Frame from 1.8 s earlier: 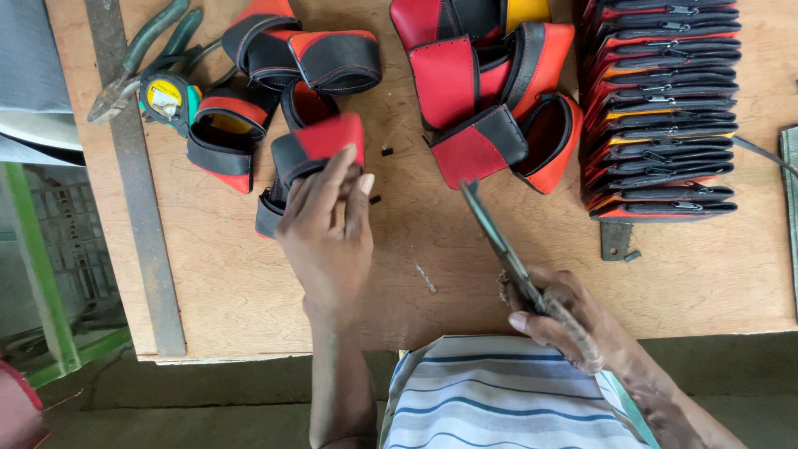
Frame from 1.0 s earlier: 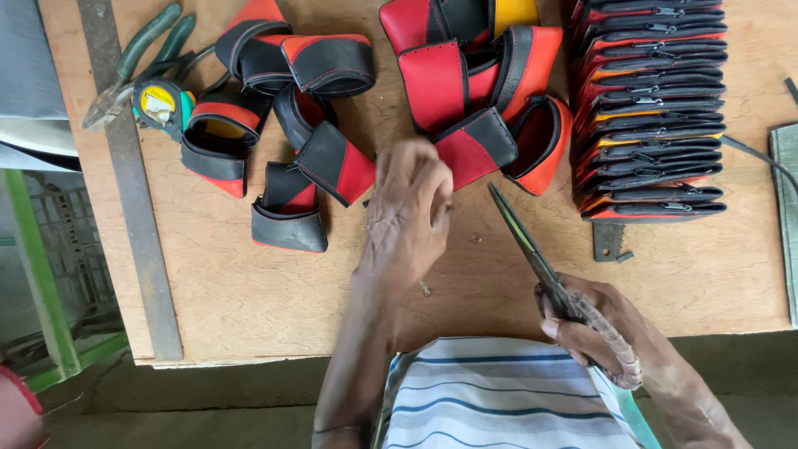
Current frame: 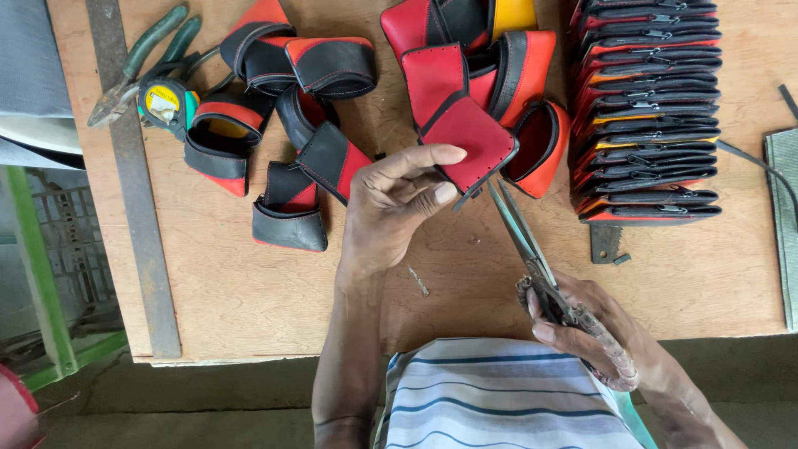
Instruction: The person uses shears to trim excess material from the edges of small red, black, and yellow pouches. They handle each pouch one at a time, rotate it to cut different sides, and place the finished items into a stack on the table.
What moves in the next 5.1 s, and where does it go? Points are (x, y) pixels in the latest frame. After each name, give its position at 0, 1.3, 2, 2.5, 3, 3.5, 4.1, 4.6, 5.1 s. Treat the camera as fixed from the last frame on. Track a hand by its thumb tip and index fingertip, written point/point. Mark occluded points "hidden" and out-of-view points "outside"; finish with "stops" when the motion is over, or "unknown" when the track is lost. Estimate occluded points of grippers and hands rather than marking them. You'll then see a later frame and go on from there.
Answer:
metal shears with wrapped handles: (544, 279) (537, 289) (541, 287) (540, 286) (560, 273) (566, 270) (562, 267) (545, 278) (532, 283)
red and black pouch: (469, 142) (489, 161) (492, 164) (443, 132) (282, 141) (270, 146) stops
orange and black pouch: (539, 148) (539, 148) (539, 148) (539, 148) (539, 148) (539, 148) (513, 193) (482, 170) (494, 163)
left hand: (455, 194)/(456, 150) (461, 204)/(460, 161) (459, 206)/(463, 168) (450, 213)/(439, 149) (331, 192)/(280, 129) (490, 194)/(510, 151) (501, 218)/(516, 171) (460, 194)/(454, 158) (465, 198)/(459, 158)
right hand: (535, 330)/(540, 321) (528, 339)/(538, 322) (528, 329)/(548, 321) (534, 334)/(552, 325) (545, 309)/(544, 305) (549, 307)/(547, 309) (544, 303)/(542, 303) (534, 332)/(536, 323) (529, 337)/(533, 321)

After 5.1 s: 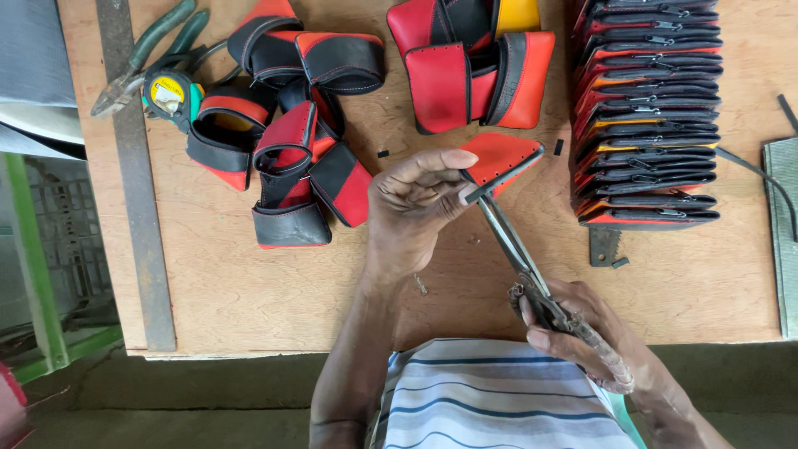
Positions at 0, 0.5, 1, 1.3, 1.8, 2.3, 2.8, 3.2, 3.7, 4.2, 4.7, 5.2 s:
metal shears with wrapped handles: (534, 284) (537, 282) (542, 284) (531, 278) (536, 235) (529, 202) (530, 195) (527, 195) (527, 222) (535, 235) (545, 260) (526, 273)
orange and black pouch: (501, 162) (504, 163) (502, 161) (474, 148) (299, 125) (365, 83) stops
red and yellow pouch: (439, 87) (439, 87) (439, 87) (439, 87) (439, 87) (439, 87) (451, 94) (444, 153) (454, 145) (475, 155) (469, 147) (485, 143)
left hand: (471, 197)/(466, 157) (474, 200)/(470, 161) (474, 200)/(472, 164) (458, 193)/(453, 147) (352, 175)/(349, 119) (456, 135)/(418, 90) (443, 149)/(419, 58) (462, 183)/(433, 98) (466, 159)/(434, 141) (462, 181)/(479, 140) (440, 172)/(452, 140) (457, 173)/(458, 141)
right hand: (529, 339)/(533, 323) (526, 331)/(538, 323) (527, 318)/(548, 320) (522, 322)/(537, 313) (521, 270)/(523, 276) (512, 230)/(517, 249) (517, 220)/(519, 232) (509, 216)/(523, 239) (511, 258)/(514, 264) (517, 271)/(518, 275) (530, 310)/(536, 304) (520, 325)/(526, 308)

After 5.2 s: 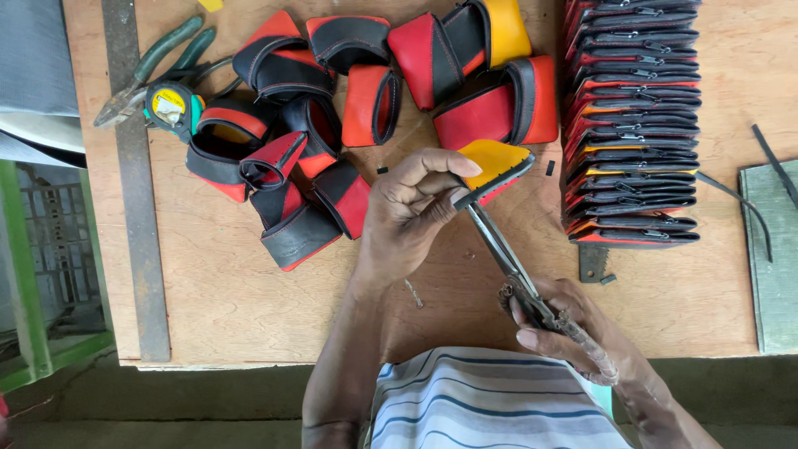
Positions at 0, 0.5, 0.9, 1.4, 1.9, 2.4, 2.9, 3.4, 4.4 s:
metal shears with wrapped handles: (526, 289) (529, 288) (532, 289) (533, 286) (546, 258) (541, 236) (542, 234) (544, 230) (534, 277)
red and yellow pouch: (493, 168) (496, 170) (490, 169) (471, 151) (323, 126) (330, 131) stops
red and orange pouch: (474, 117) (474, 117) (474, 117) (474, 117) (474, 117) (474, 117) (474, 117) (483, 183) (475, 155)
left hand: (465, 196)/(467, 166) (468, 202)/(471, 176) (471, 200)/(477, 178) (468, 203)/(467, 156) (365, 163)/(340, 105) (501, 193)/(491, 186) (492, 175)/(487, 155) (485, 208)/(490, 188) (453, 187)/(448, 141)
right hand: (520, 340)/(525, 324) (520, 335)/(526, 323) (517, 328)/(533, 328) (528, 330)/(529, 317) (535, 296)/(522, 288) (532, 273)/(536, 282) (531, 264)/(537, 280) (533, 261)/(522, 264) (530, 327)/(527, 312)

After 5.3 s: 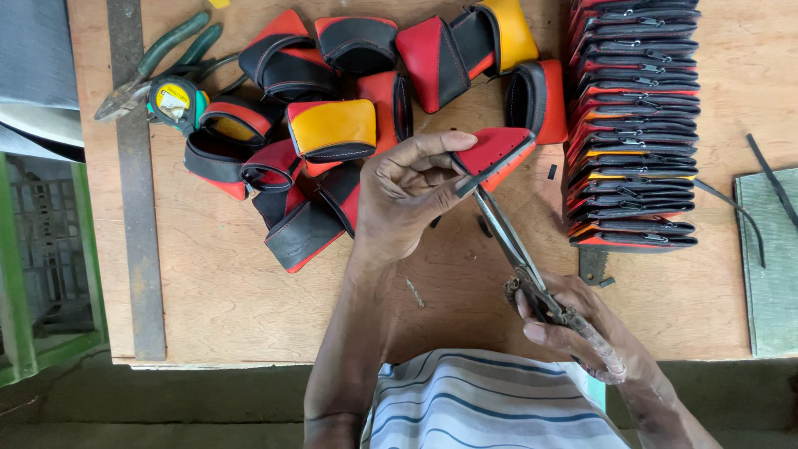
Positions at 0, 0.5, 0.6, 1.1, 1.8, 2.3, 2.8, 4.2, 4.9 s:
metal shears with wrapped handles: (531, 282) (537, 276) (537, 276) (535, 276) (538, 269) (564, 250) (560, 248) (523, 267) (530, 256)
red and orange pouch: (496, 157) (502, 162) (502, 162) (500, 163) (305, 77) (348, 72) stops
orange and black pouch: (536, 100) (536, 100) (536, 100) (536, 100) (536, 100) (536, 100) (533, 107) (490, 142) (476, 126)
left hand: (469, 186)/(465, 137) (473, 194)/(475, 149) (473, 194)/(474, 149) (468, 198)/(472, 155) (358, 133)/(338, 67) (512, 211)/(504, 195) (528, 149)/(537, 102) (463, 178)/(464, 137) (448, 172)/(455, 133)
right hand: (526, 331)/(532, 319) (527, 326)/(537, 311) (528, 325)/(536, 308) (529, 321)/(536, 312) (529, 309)/(525, 301) (548, 284)/(548, 290) (536, 287)/(545, 293) (516, 312)/(517, 297) (516, 294)/(536, 294)

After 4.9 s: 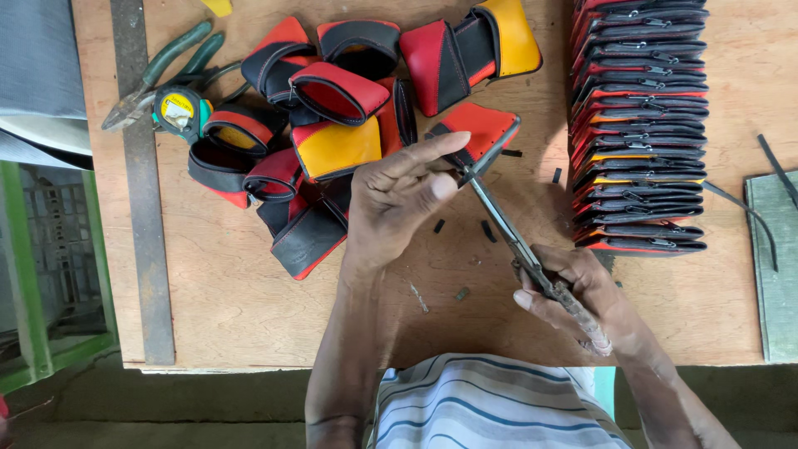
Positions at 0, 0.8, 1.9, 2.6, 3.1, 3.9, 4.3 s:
metal shears with wrapped handles: (532, 264) (532, 244) (533, 196) (525, 201) (526, 205) (524, 238) (519, 233)
orange and black pouch: (476, 135) (315, 94) (299, 200) stops
red, black and orange pouch: (434, 66) (434, 66) (434, 66) (433, 43) (470, 175) (473, 209) (448, 168)
black pouch with red corner: (475, 50) (475, 50) (475, 50) (475, 50) (493, 130) (514, 161) (514, 161)
left hand: (448, 182)/(453, 143) (358, 152)/(320, 102) (478, 132)/(486, 103) (458, 101)/(483, 0) (488, 193)/(472, 105) (481, 223)/(476, 172) (455, 195)/(424, 156)
right hand: (518, 303)/(538, 303) (525, 280)/(525, 261) (508, 228)/(512, 225) (504, 231)/(512, 233) (511, 227)/(516, 235) (514, 266)/(524, 279) (501, 265)/(508, 265)

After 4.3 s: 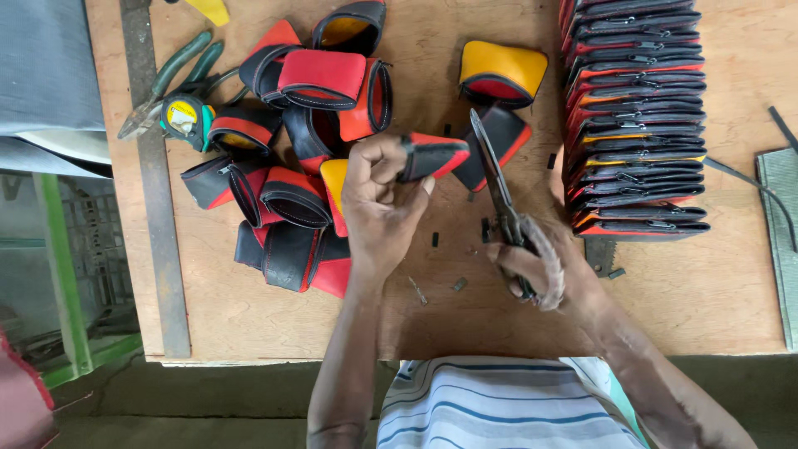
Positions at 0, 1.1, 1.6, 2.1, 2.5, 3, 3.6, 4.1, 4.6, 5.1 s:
metal shears with wrapped handles: (509, 218) (491, 238) (497, 230) (497, 233) (504, 203) (514, 187) (514, 209) (505, 222) (505, 227) (497, 238)
red, black and orange pouch: (431, 156) (441, 126) (442, 121) (405, 111) (310, 121) (313, 129) stops
black pouch with red corner: (496, 143) (496, 143) (496, 143) (496, 143) (496, 143) (496, 143) (447, 106) (437, 109) (430, 112) (435, 123)
left hand: (436, 182)/(402, 145) (413, 156)/(411, 115) (417, 158)/(411, 115) (403, 159)/(388, 102) (330, 161)/(321, 101) (451, 188)/(450, 177) (436, 141)/(440, 107) (424, 148)/(416, 105) (418, 148)/(407, 102) (416, 155)/(409, 109)
right hand: (492, 252)/(500, 251) (493, 289)/(486, 261) (499, 277)/(491, 246) (505, 272)/(501, 230) (492, 237)/(492, 238) (500, 220)/(493, 225) (496, 251)/(500, 248) (497, 273)/(503, 267) (513, 280)/(500, 252) (495, 294)/(505, 282)

